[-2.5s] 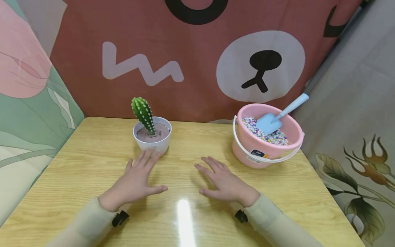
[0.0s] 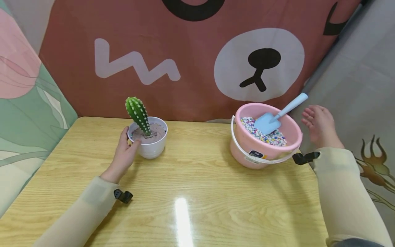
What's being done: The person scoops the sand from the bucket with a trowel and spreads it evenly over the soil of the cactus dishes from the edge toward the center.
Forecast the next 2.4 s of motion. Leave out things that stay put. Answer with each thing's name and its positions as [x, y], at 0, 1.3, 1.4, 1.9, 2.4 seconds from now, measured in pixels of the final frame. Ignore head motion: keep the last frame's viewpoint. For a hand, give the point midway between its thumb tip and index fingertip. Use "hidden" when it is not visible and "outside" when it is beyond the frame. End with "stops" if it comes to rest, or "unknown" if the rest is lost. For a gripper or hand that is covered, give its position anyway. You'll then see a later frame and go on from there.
left hand: [133, 132] [142, 132] [143, 132] [145, 134] [145, 135]
right hand: [312, 104] [306, 94] [309, 96] [313, 101] [306, 107]

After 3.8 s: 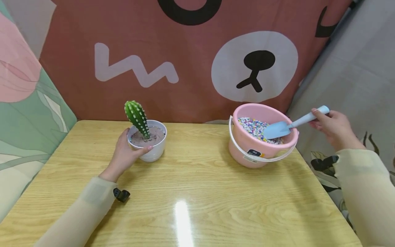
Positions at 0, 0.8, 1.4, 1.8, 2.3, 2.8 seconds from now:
light blue plastic trowel: [289, 126] [273, 129] [270, 125] [271, 121] [272, 121] hidden
right hand: [312, 113] [293, 117] [294, 115] [299, 115] [300, 113] unknown

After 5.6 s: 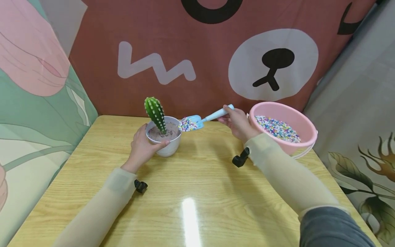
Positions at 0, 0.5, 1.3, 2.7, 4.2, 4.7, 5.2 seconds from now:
right hand: [225, 107] [222, 108] [220, 103] [220, 102] stops

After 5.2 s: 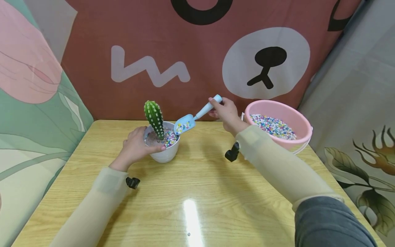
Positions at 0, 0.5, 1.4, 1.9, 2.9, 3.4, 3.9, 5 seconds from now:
light blue plastic trowel: [194, 119] [194, 119] [193, 117] [200, 114] [300, 111] [300, 119] [284, 123] [281, 117]
right hand: [213, 100] [211, 99] [209, 97] [218, 95] [331, 96] [326, 102] [305, 107] [306, 107]

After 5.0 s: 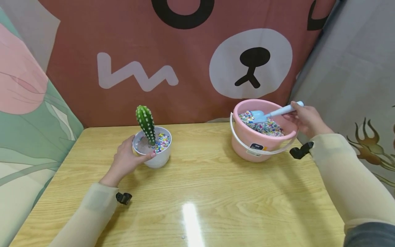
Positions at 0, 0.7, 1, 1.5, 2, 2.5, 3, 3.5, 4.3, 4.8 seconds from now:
light blue plastic trowel: [268, 115] [268, 110] [257, 106] [233, 106] [216, 108] [206, 110] [197, 114] [193, 118] [188, 122] [186, 123]
right hand: [291, 105] [294, 100] [282, 95] [258, 93] [239, 94] [228, 96] [218, 99] [213, 103] [208, 106] [206, 107]

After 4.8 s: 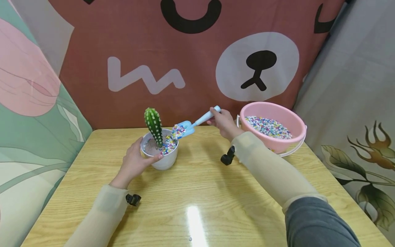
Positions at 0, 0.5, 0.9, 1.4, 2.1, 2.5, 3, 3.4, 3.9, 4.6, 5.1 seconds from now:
light blue plastic trowel: [193, 126] [192, 125] [191, 125] [191, 125] [191, 124] [190, 122] [188, 121] [186, 122] [185, 121] [181, 119] [188, 115]
right hand: [213, 110] [210, 108] [209, 107] [208, 107] [208, 106] [207, 104] [204, 103] [202, 103] [200, 104] [196, 102] [206, 98]

